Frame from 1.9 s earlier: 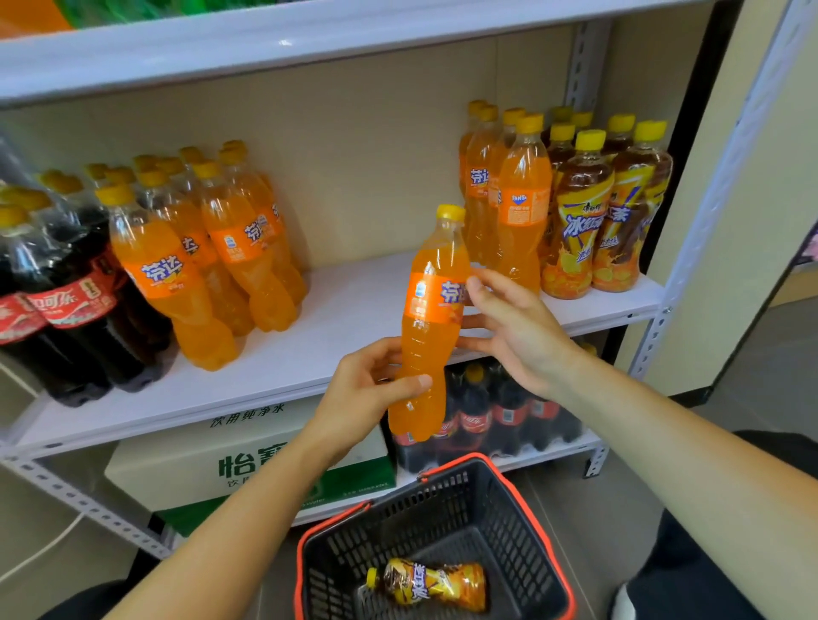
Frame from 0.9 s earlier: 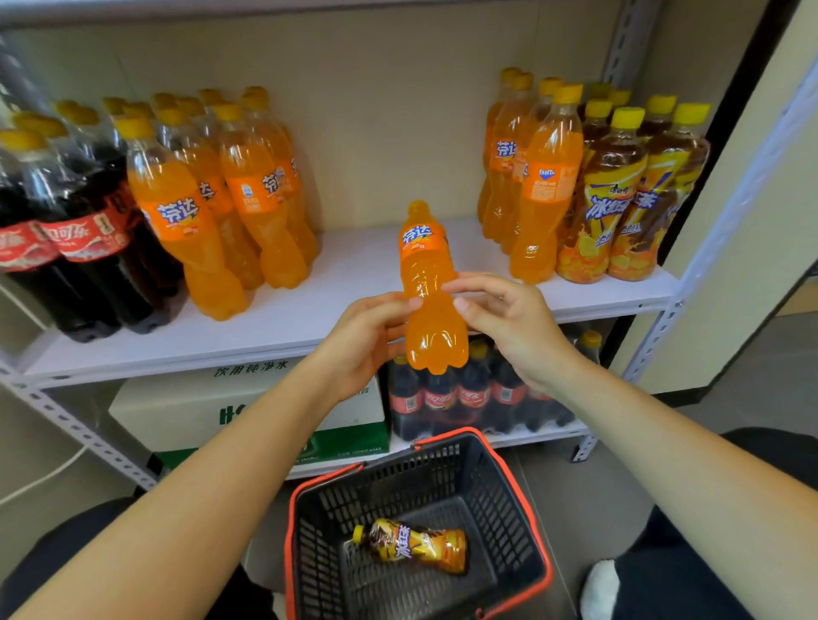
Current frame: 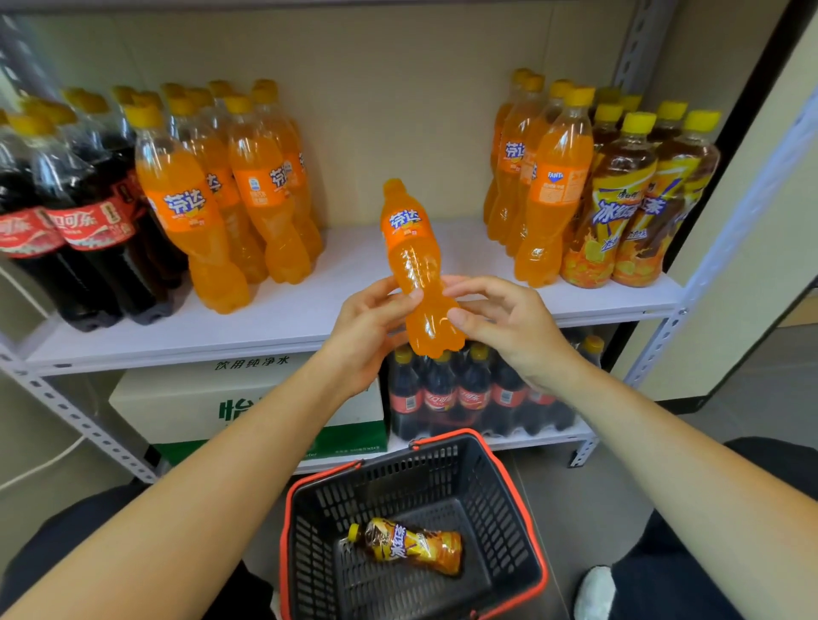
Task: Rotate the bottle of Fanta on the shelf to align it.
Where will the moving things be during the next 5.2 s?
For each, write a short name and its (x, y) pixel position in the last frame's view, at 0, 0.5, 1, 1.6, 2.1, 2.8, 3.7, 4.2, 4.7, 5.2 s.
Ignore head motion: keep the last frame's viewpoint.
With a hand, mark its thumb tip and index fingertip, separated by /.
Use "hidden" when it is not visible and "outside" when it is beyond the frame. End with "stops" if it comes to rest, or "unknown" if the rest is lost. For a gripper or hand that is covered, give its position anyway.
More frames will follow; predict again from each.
orange Fanta bottle: (417, 266) (428, 225) (443, 192) (446, 159) (448, 153) stops
orange Fanta bottle: (266, 194) (266, 194) (266, 194) (292, 201) (335, 210) (453, 271) (460, 297) (455, 306) stops
left hand: (421, 291)/(425, 277) (409, 274)/(408, 235) (297, 239)/(248, 219) (315, 251)/(291, 225) (347, 259)/(340, 234) (454, 331)/(422, 287) (467, 357)/(441, 319) (451, 357)/(437, 328) (446, 345)/(439, 317) (437, 346)/(437, 323)
right hand: (446, 312)/(446, 293) (424, 305)/(431, 270) (433, 261)/(457, 226) (438, 215)/(455, 199) (408, 231)/(418, 224) (477, 237)/(473, 230) (479, 242)/(470, 240) (471, 268)/(475, 243) (471, 259)/(460, 243) (472, 261)/(463, 239)

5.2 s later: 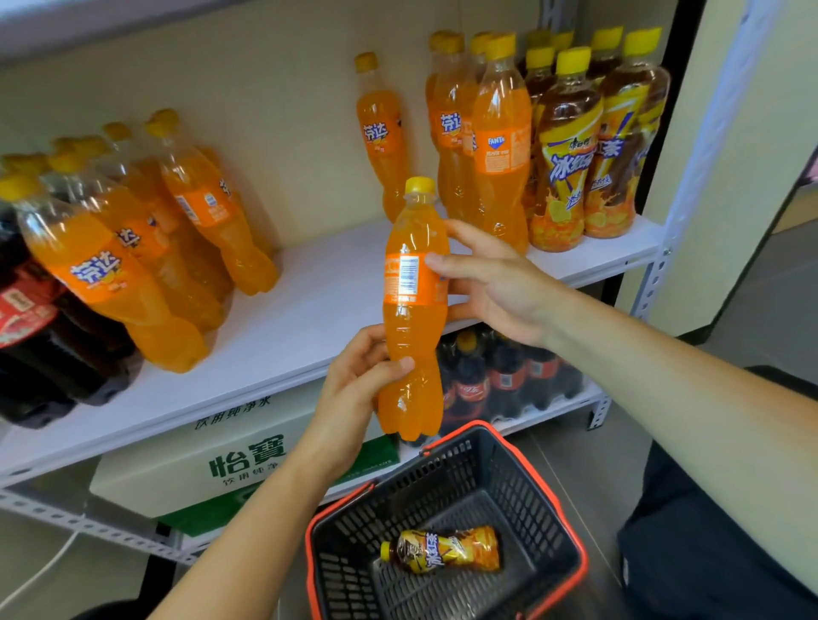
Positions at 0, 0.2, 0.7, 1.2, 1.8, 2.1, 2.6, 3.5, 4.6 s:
orange Fanta bottle: (414, 309) (412, 312) (414, 329) (405, 353) (422, 394) (415, 389) (339, 337) (311, 340) (380, 184)
left hand: (409, 360)/(406, 332) (444, 362)/(401, 322) (451, 383)/(416, 339) (424, 400)/(382, 350) (427, 439)/(392, 376) (431, 429)/(402, 374) (366, 355)/(368, 336) (321, 324)/(345, 323) (260, 292)/(251, 277)
right hand: (424, 259)/(412, 234) (412, 273)/(414, 244) (421, 257)/(412, 247) (450, 289)/(437, 246) (467, 300)/(457, 285) (461, 297)/(450, 258) (433, 359)/(418, 330) (373, 398)/(369, 320) (386, 242)/(392, 224)

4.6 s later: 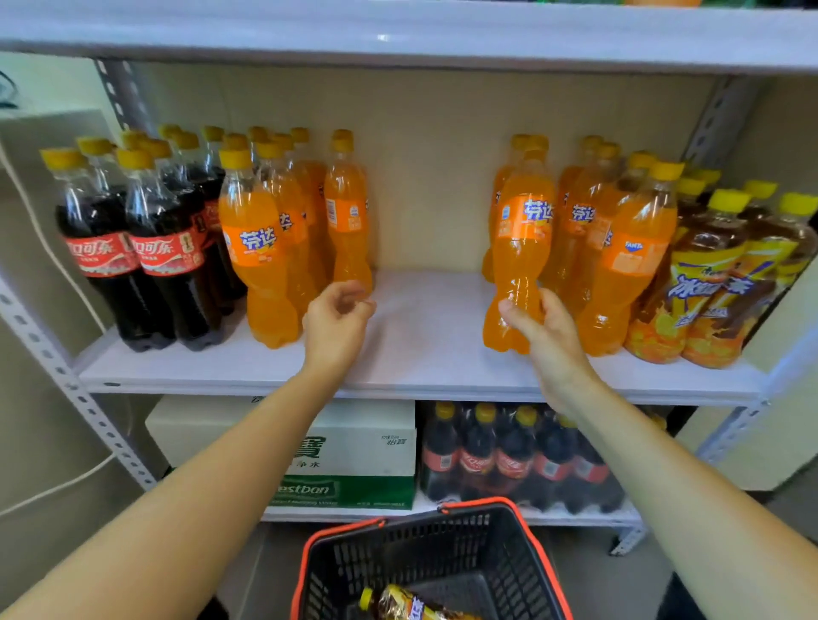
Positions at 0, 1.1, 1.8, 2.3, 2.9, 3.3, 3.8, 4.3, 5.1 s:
orange Fanta bottle: (521, 249) (517, 223) (533, 218) stops
orange Fanta bottle: (348, 217) (381, 245) (464, 295) (497, 371) (510, 422) (516, 435) (506, 424) (508, 408) (516, 395)
left hand: (367, 302)/(362, 286) (399, 310)/(384, 280) (455, 352)/(439, 324) (459, 418)/(438, 360) (481, 466)/(476, 428) (497, 485)/(502, 448) (513, 461)/(496, 414) (512, 434)/(519, 414) (516, 432)/(499, 389)
right hand: (501, 299)/(510, 285) (487, 278)/(509, 265) (527, 323)/(529, 301) (593, 338)/(581, 317) (590, 343)/(571, 310) (584, 342)/(566, 322) (565, 344)/(566, 311) (555, 337)/(520, 328) (551, 332)/(541, 321)

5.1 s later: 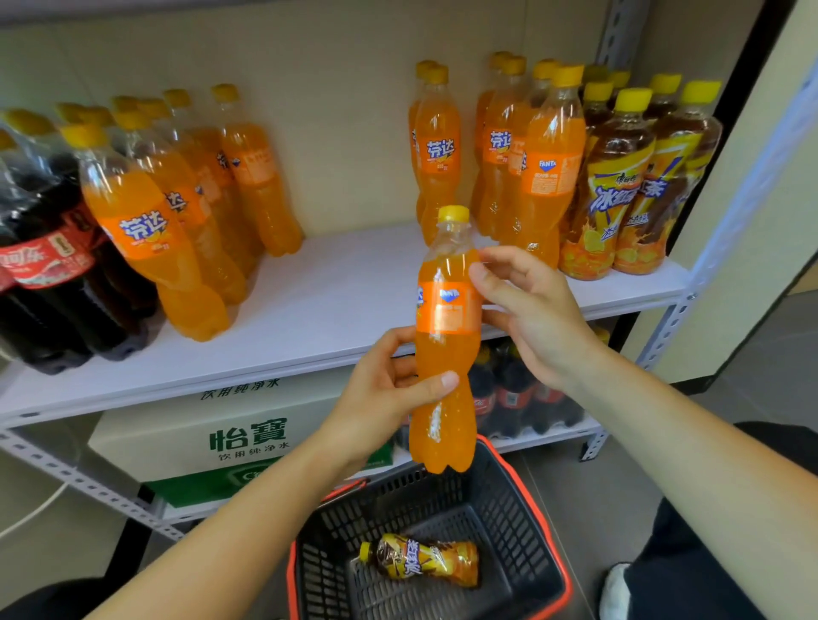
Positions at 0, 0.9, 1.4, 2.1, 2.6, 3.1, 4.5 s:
orange Fanta bottle: (446, 339) (380, 287) (364, 271) (409, 243) (433, 192) (449, 173) (452, 169)
orange Fanta bottle: (257, 171) (257, 171) (257, 171) (257, 171) (257, 171) (256, 168) (362, 217)
left hand: (453, 375)/(436, 336) (369, 268)/(401, 282) (378, 278)/(380, 278) (414, 293)/(395, 250) (296, 248)/(285, 231) (300, 220)/(248, 191) (378, 274)/(346, 247)
right hand: (471, 269)/(465, 260) (412, 336)/(418, 277) (441, 340)/(424, 305) (403, 325)/(411, 281) (429, 259)/(440, 226) (437, 240)/(452, 210) (443, 257)/(461, 209)

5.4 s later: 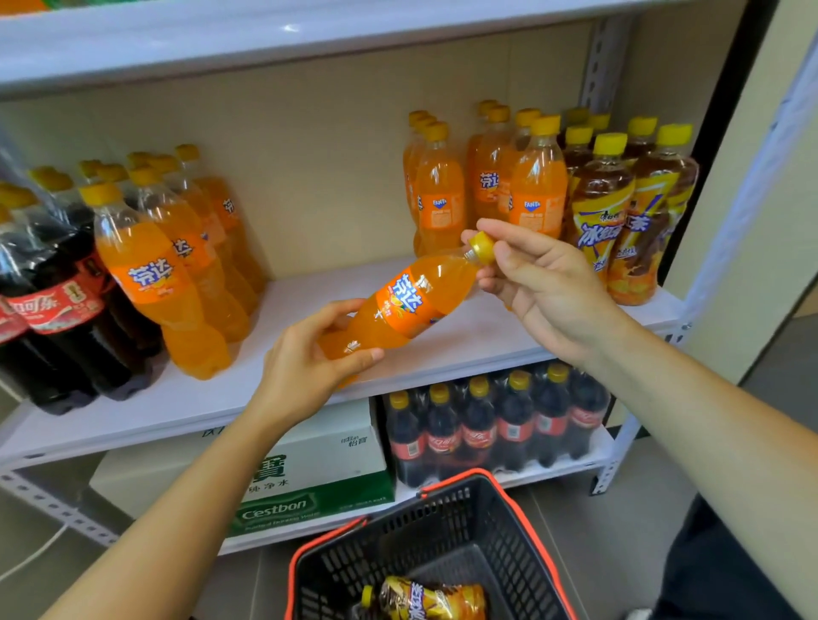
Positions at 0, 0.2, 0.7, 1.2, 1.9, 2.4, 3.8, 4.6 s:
orange Fanta bottle: (403, 304) (413, 313) (429, 313) (427, 300) (433, 281) (431, 294) (337, 292) (323, 280)
left hand: (381, 350)/(367, 299) (393, 357)/(392, 319) (422, 383)/(401, 338) (414, 366)/(420, 339) (428, 364)/(424, 323) (413, 370)/(421, 330) (366, 286)/(387, 292) (374, 300)/(380, 289)
right hand: (497, 251)/(480, 223) (490, 246)/(473, 218) (472, 241)/(454, 232) (449, 283)/(445, 229) (445, 286)/(460, 209) (457, 270)/(448, 233) (396, 366)/(404, 287) (410, 355)/(414, 308)

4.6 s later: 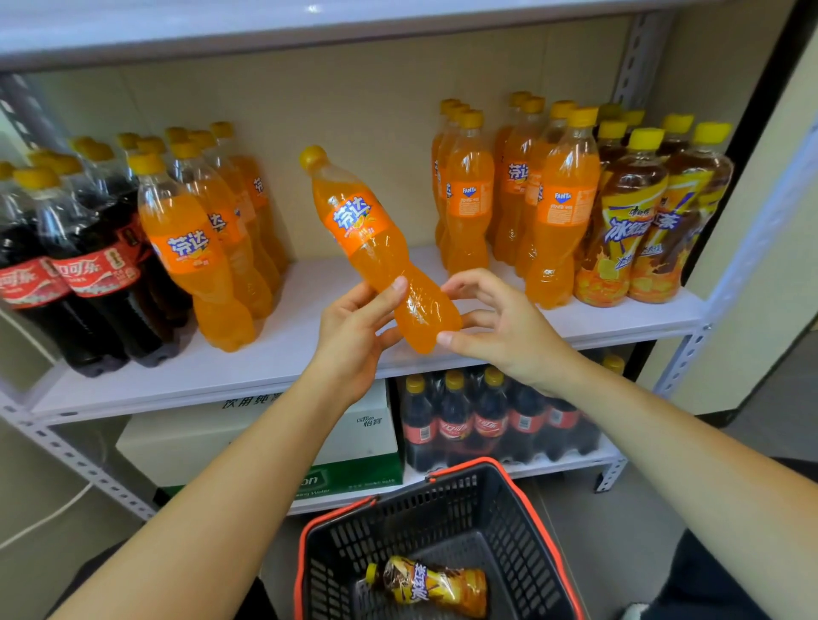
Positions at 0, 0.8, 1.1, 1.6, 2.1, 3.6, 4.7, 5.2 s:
orange Fanta bottle: (377, 249) (462, 235) (477, 226) (481, 220) (493, 183) stops
orange Fanta bottle: (190, 253) (190, 253) (190, 253) (190, 253) (227, 263) (469, 303) (457, 317) (460, 315)
left hand: (404, 281)/(408, 272) (434, 298)/(430, 260) (367, 307)/(368, 284) (254, 310)/(173, 301) (276, 308)/(259, 308) (449, 381)/(449, 315) (470, 358)/(434, 307) (467, 366)/(429, 318)
right hand: (436, 337)/(443, 291) (443, 318)/(452, 275) (464, 296)/(482, 260) (463, 288)/(493, 263) (428, 336)/(438, 296) (488, 250)/(477, 217) (477, 259)/(468, 228) (474, 257)/(474, 236)

